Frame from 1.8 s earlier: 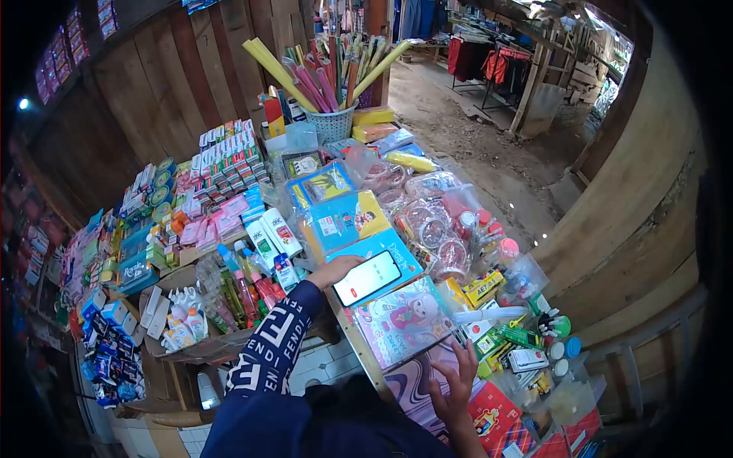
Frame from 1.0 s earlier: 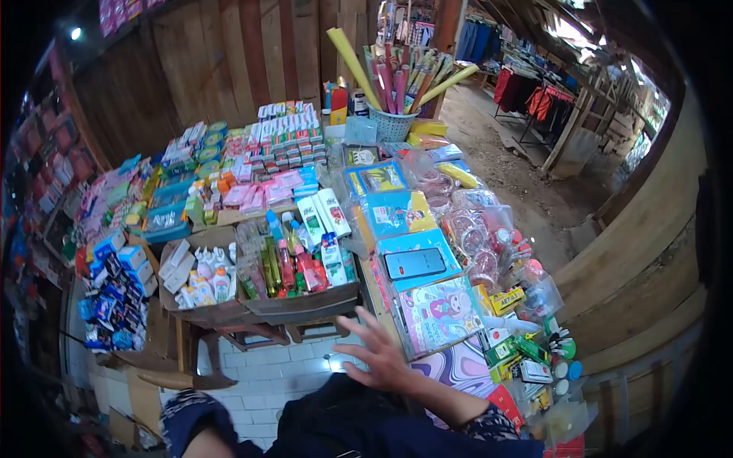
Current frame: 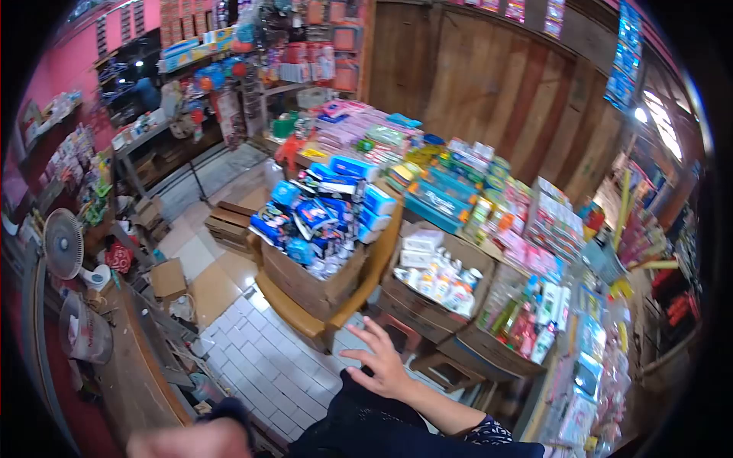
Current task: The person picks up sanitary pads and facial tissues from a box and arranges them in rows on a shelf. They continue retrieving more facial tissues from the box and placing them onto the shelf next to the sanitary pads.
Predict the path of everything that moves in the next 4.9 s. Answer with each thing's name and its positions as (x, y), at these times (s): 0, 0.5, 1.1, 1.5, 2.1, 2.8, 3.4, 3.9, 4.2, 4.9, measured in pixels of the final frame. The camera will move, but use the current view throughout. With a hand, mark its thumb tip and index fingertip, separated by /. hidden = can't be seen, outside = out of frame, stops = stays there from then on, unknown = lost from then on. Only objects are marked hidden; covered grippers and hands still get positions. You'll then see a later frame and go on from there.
small light blue pack: (300, 250) (300, 250) (300, 250) (300, 250) (300, 250) (275, 178) (317, 260) stops
blue and black Relax Night pad pack: (273, 224) (273, 224) (273, 224) (273, 224) (273, 224) (272, 224) (273, 225) (263, 220) (265, 207) (313, 194)
right hand: (349, 369)/(343, 355) (329, 233)/(326, 221) (287, 193)/(290, 185) (293, 212)/(295, 206) (273, 214)/(276, 206) (273, 187)/(281, 172) (313, 259)/(329, 264) (257, 223)/(276, 208) (256, 217)/(264, 200) (298, 202)/(303, 187)

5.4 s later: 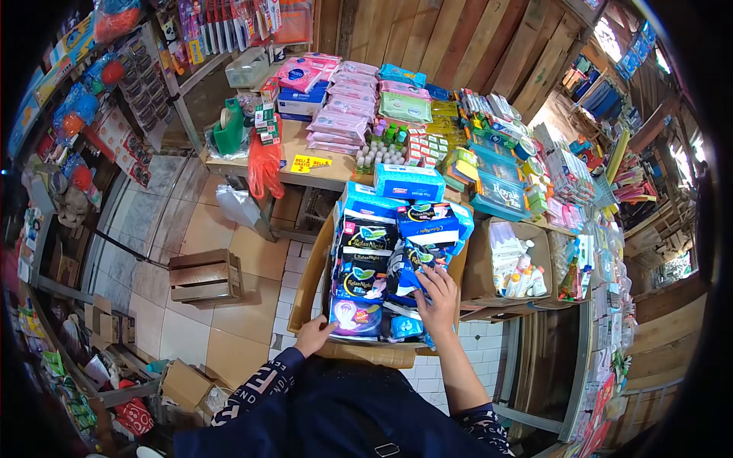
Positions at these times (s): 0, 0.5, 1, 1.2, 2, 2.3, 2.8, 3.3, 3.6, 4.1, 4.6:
blue and black Relax Night pad pack: (412, 273) (369, 275) (367, 346) (372, 331) (370, 336) (370, 336) (370, 336) (370, 336) (370, 336) hidden hidden
purple Softex pad pack: (355, 318) (328, 332) (296, 294) (305, 296) (292, 315) (274, 326) (292, 302) (506, 394) (564, 457) outside outside
black Relax Night pad pack: (369, 237) (369, 237) (369, 237) (369, 237) (357, 254) (350, 253) (381, 223) (509, 405) outside outside outside
left hand: (333, 326)/(329, 323) (299, 336)/(297, 337) (270, 303)/(275, 308) (278, 308)/(282, 314) (273, 334)/(274, 341) (266, 345)/(265, 354) (271, 320)/(274, 324) (432, 386)/(427, 386) (524, 447)/(516, 449) (552, 446)/(547, 445) (573, 448)/(571, 445)
right hand: (415, 293)/(416, 275) (381, 299)/(369, 289) (371, 360)/(367, 344) (374, 349)/(370, 335) (357, 253)/(360, 227) (361, 242)/(365, 233) (422, 220)/(433, 215) (548, 391)/(549, 388) outside outside outside

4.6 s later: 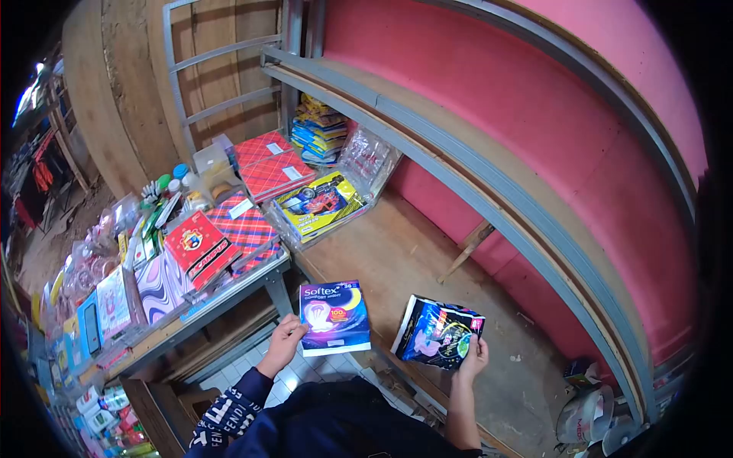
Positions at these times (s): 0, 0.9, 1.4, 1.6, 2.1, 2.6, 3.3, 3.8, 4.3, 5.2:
purple Softex pad pack: (334, 317) (332, 230) (328, 227) (325, 226) (323, 227) (322, 227) (327, 224) (324, 220) (332, 243) hidden
black Relax Night pad pack: (440, 333) (410, 310) (399, 262) (395, 236) (371, 223) stops
left hand: (306, 326)/(301, 336) (319, 233)/(321, 217) (327, 266)/(337, 249) (328, 265)/(338, 246) (328, 266)/(339, 247) (316, 267)/(331, 246) (317, 266)/(331, 245) (319, 266)/(332, 247) (332, 379)/(353, 375) outside
right hand: (474, 335)/(473, 333) (385, 323)/(410, 306) (381, 268)/(397, 255) (382, 245)/(393, 229) (357, 240)/(361, 222) (362, 228)/(378, 218) (363, 230)/(381, 219) (371, 230)/(390, 221) (355, 406)/(375, 403) outside

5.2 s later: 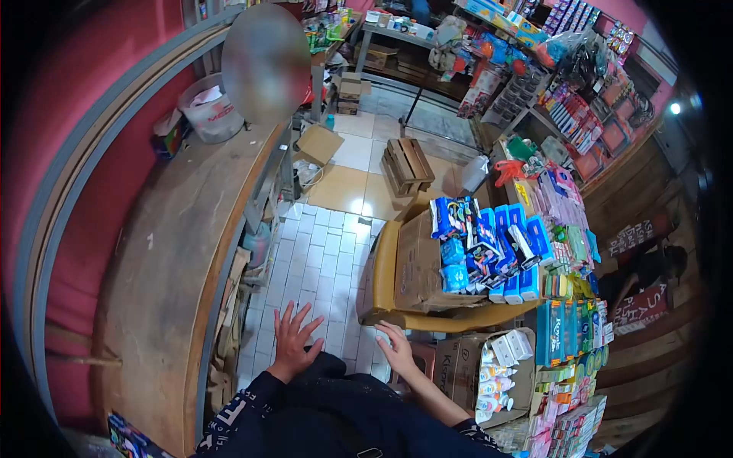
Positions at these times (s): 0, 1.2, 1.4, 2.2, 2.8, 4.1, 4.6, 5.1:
blue and black Relax Night pad pack: (448, 218) (448, 218) (448, 218) (451, 216) (440, 192) (460, 215) stops
blue pad pack with white stripe: hidden (525, 243) (525, 243) (525, 243) (525, 243) (525, 243) (527, 239) (442, 239)
dark Relax Night pad pack: hidden (478, 191) (474, 200) (480, 201) (475, 200) (468, 206) stops
left hand: (322, 340)/(322, 319) (422, 245)/(419, 230) (441, 232)/(437, 219) (449, 221)/(427, 207) (432, 198)/(419, 193) (447, 210)/(434, 204) (455, 224)/(452, 211) (448, 221)/(448, 233)
right hand: (377, 339)/(378, 326) (498, 206)/(498, 202) (480, 200)/(484, 196) (484, 200)/(497, 196) (481, 206)/(486, 193) (499, 214)/(502, 206) (541, 235)/(543, 233) (503, 238)/(507, 225)

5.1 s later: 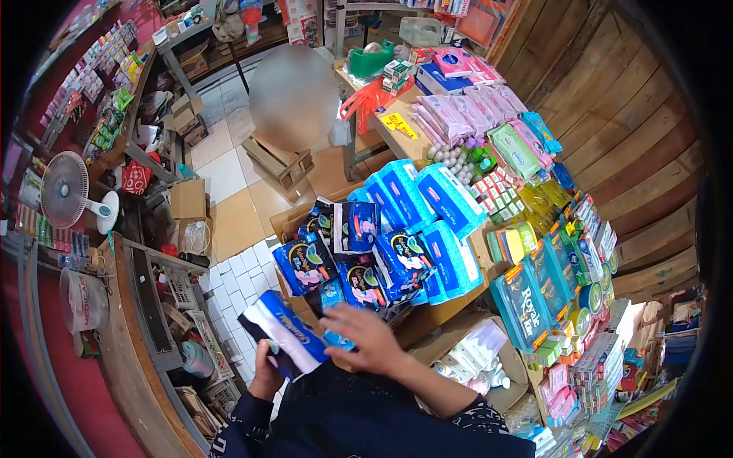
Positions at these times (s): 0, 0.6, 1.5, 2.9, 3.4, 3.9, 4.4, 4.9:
blue Relax Night pad pack: (363, 284) (362, 281) (249, 392) outside outside outside outside outside
blue pad pack with white stripe: (284, 334) (273, 353) hidden outside outside outside outside outside
left hand: (261, 339)/(284, 327) (250, 362)/(266, 344) (234, 391)/(249, 370) outside outside outside outside outside
right hand: (331, 345)/(329, 317) (356, 318)/(347, 302) (292, 421)/(276, 428) outside outside outside outside outside

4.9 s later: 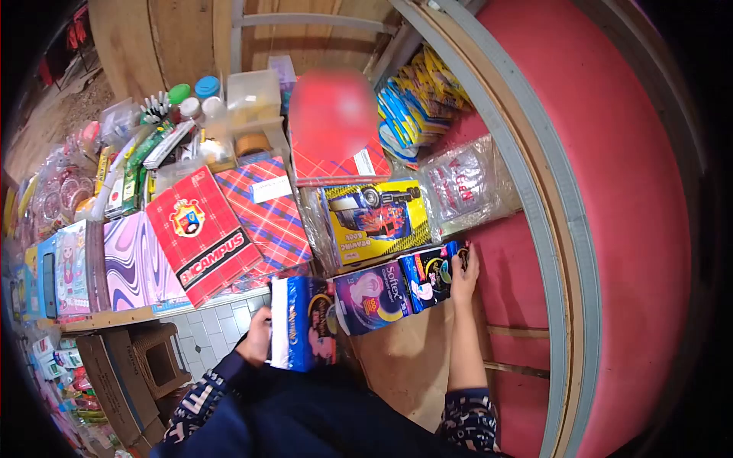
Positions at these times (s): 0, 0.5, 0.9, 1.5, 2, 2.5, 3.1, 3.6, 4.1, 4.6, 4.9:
blue pad pack with white stripe: (302, 323) (369, 312) (496, 272) (484, 252) stops
left hand: (273, 310)/(299, 311) (350, 302)/(367, 306) (356, 343)/(374, 315) (355, 340)/(372, 315) (356, 341)/(373, 314) (354, 341)/(372, 314) (353, 341)/(371, 315) (345, 342)/(367, 315) (335, 330)/(355, 310) (338, 436)/(362, 439) outside
right hand: (451, 258)/(468, 242) (368, 345)/(403, 298) (485, 286)/(517, 273) (471, 271)/(497, 248) (458, 252)/(485, 238) (461, 247)/(478, 239) (452, 248)/(474, 240) (469, 282)/(467, 279) (472, 312)/(469, 315) (381, 457)/(399, 454) outside

